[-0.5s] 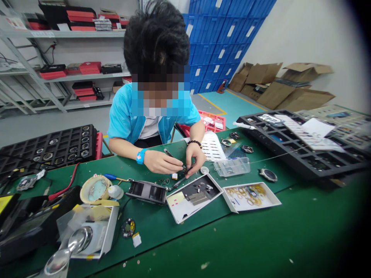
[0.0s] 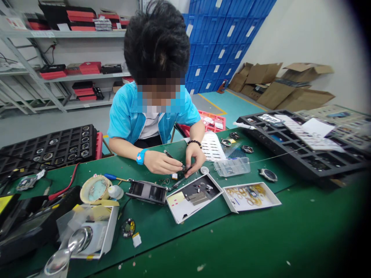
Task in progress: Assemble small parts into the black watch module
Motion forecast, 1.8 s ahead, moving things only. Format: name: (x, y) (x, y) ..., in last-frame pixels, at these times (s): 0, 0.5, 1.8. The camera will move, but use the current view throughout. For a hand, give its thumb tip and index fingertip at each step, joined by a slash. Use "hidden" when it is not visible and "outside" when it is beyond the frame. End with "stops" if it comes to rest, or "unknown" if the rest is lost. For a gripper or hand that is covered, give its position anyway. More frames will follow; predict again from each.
left hand: (167, 173)/(172, 179) (165, 175)/(173, 182) (172, 166)/(182, 167)

